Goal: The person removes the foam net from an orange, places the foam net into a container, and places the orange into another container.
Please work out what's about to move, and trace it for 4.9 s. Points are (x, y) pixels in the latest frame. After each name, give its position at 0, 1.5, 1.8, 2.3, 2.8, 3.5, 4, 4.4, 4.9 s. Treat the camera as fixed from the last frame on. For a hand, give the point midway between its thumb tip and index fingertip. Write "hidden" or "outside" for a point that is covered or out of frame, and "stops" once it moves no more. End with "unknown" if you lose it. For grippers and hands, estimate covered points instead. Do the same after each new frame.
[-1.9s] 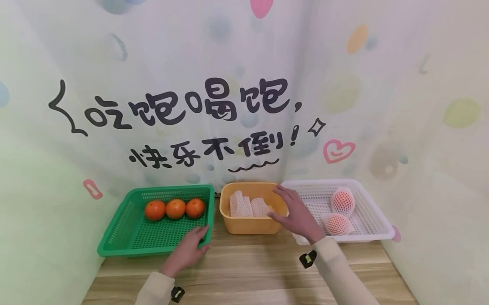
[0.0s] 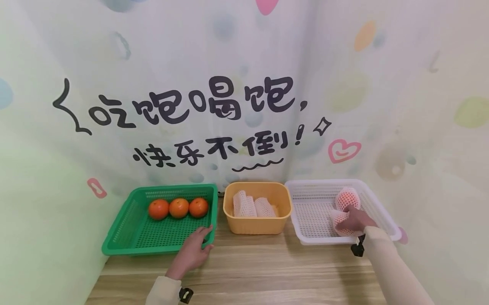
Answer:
orange: (344, 224) (314, 213) (304, 217) (281, 229) (262, 243) (255, 256) (256, 259) stops
white foam net: (342, 224) (313, 211) (303, 215) (281, 228) (262, 242) (255, 255) stops
left hand: (213, 235) (214, 235) (214, 235) (222, 231) (246, 236) (254, 246) (255, 251) (255, 255) (252, 249)
right hand: (340, 220) (313, 211) (303, 214) (282, 229) (264, 243) (257, 257) (254, 252) (255, 256) (256, 250)

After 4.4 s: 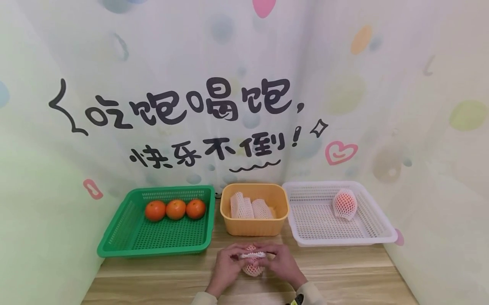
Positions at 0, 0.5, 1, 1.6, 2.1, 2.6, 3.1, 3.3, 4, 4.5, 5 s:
white foam net: (253, 259) (253, 258) (253, 260) (253, 259) (252, 260) (251, 259) (251, 259) (252, 257) (251, 253) (252, 247) (260, 218)
left hand: (252, 256) (249, 250) (251, 255) (251, 253) (252, 252) (251, 255) (248, 252) (248, 252) (250, 253) (253, 256) (258, 265)
right hand: (252, 257) (253, 251) (254, 254) (253, 252) (253, 251) (252, 253) (254, 251) (254, 249) (253, 248) (253, 241) (263, 215)

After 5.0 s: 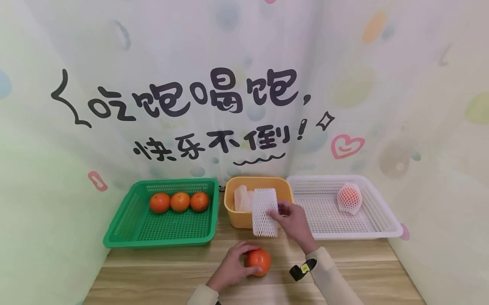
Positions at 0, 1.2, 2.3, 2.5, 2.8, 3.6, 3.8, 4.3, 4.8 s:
orange: (258, 262) (258, 261) (254, 258) (247, 250) (232, 235) (194, 203) (194, 203) (195, 208) (200, 215)
white foam net: (264, 213) (269, 197) stops
left hand: (261, 258) (261, 257) (255, 254) (248, 246) (233, 232) (194, 198) (194, 198) (198, 204) (202, 209)
right hand: (268, 209) (279, 189) (272, 196) (267, 200) (257, 207) (219, 230) (212, 233) (206, 239) (206, 239)

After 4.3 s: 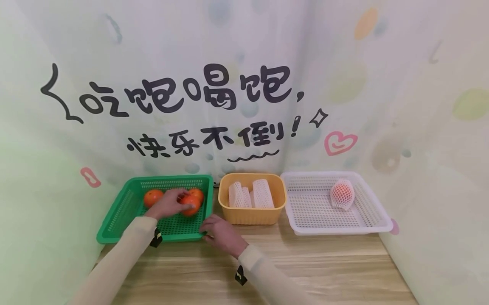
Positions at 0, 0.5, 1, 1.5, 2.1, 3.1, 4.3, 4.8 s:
orange: (189, 205) (194, 212) stops
left hand: (192, 200) (197, 206) (197, 207) (195, 203) (196, 199) (207, 222) (206, 228) (207, 229)
right hand: (200, 235) (200, 235) (201, 235) (200, 235) (200, 236) (229, 219) (309, 189) (326, 183)

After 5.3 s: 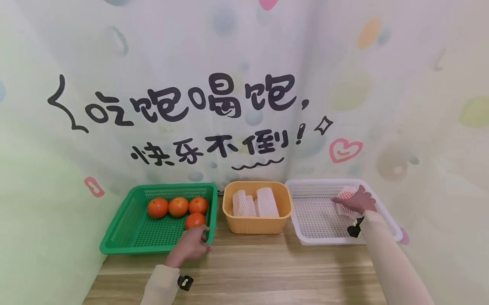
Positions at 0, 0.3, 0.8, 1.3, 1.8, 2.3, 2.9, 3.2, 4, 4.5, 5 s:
orange: (348, 200) (347, 201) (347, 202) (348, 202) (347, 196) (344, 194) (322, 203) (310, 207) (269, 242) (257, 256) (254, 263)
white foam net: (346, 202) (346, 203) (345, 203) (347, 203) (347, 198) (345, 196) (323, 203) (311, 207) (269, 243) (257, 257) (255, 262)
left hand: (211, 238) (210, 239) (211, 238) (210, 238) (210, 237) (210, 237) (210, 236) (212, 234) (235, 234) (249, 248) (252, 256)
right hand: (346, 192) (346, 195) (347, 198) (348, 198) (346, 192) (343, 190) (322, 199) (310, 205) (268, 238) (256, 253) (254, 259)

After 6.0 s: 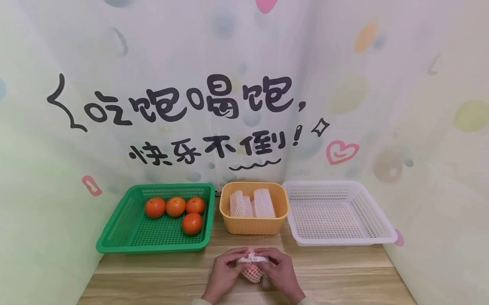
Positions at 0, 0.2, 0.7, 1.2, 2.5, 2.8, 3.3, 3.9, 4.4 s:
white foam net: (252, 264) (252, 265) (253, 264) (252, 265) (250, 263) (252, 259) (253, 254) (257, 217) (257, 197)
left hand: (249, 258) (250, 256) (252, 260) (248, 259) (247, 260) (251, 259) (253, 267) stops
right hand: (255, 257) (255, 256) (254, 258) (255, 258) (255, 260) (256, 256) (256, 248) (262, 214) (261, 192)

